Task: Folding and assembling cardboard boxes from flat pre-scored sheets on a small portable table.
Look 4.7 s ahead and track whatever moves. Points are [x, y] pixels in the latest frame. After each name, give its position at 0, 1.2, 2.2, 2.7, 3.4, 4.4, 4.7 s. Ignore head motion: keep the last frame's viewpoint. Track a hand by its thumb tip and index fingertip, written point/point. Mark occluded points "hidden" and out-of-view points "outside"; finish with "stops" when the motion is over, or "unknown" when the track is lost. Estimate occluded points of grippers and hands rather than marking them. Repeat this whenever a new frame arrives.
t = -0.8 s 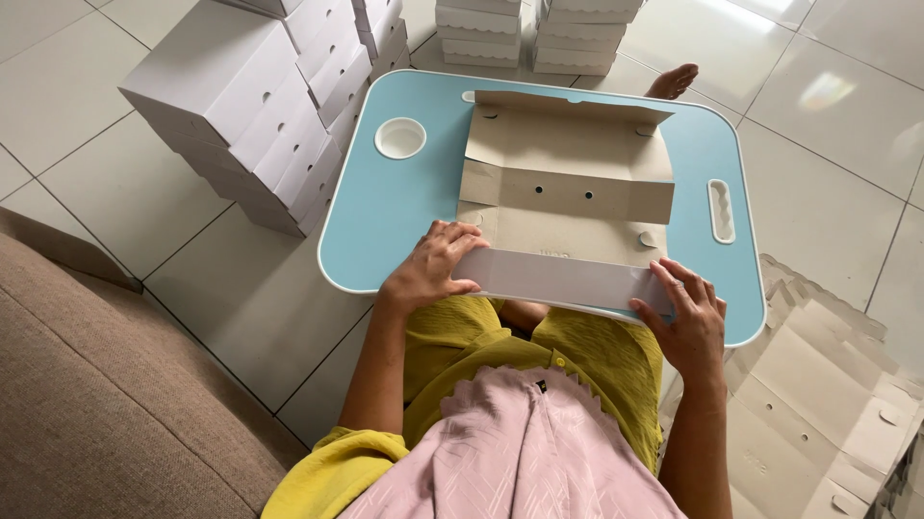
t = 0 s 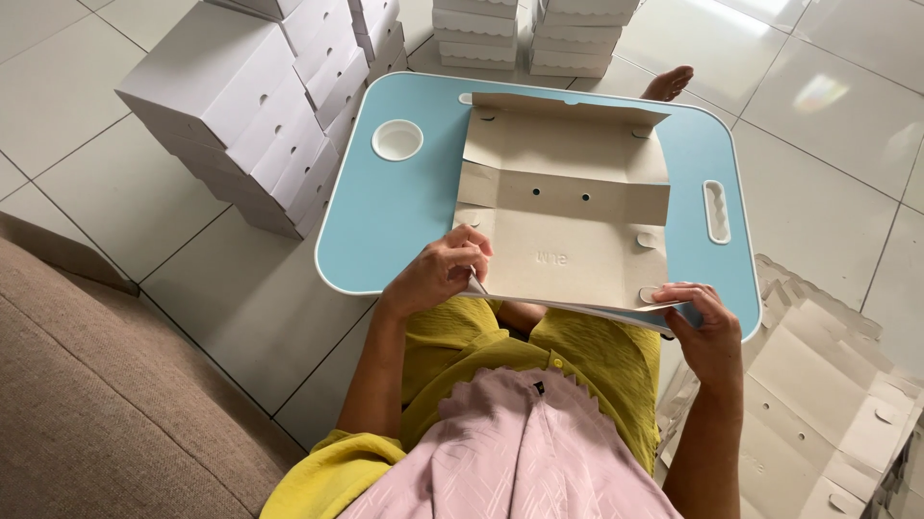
pre-scored cardboard box sheet: [563, 205] [558, 206] [553, 195] [555, 194] [553, 194] [546, 194] [546, 194]
left hand: [469, 274]/[482, 280] [507, 297]/[529, 249] [511, 297]/[519, 290] [552, 348]/[588, 296] [551, 353]/[594, 302] stops
right hand: [658, 309]/[656, 296] [658, 305]/[673, 268] [613, 305]/[603, 296] [609, 323]/[596, 300] [652, 265]/[660, 236] [578, 192]/[587, 196] [576, 190]/[587, 157]

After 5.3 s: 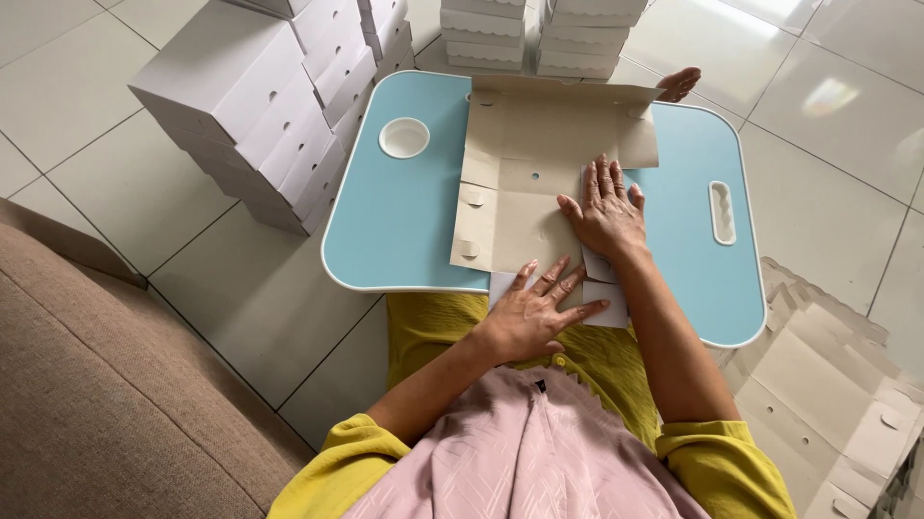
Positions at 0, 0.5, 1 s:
left hand: [557, 347]/[603, 303] [513, 243]/[524, 199] [443, 231]/[453, 206]

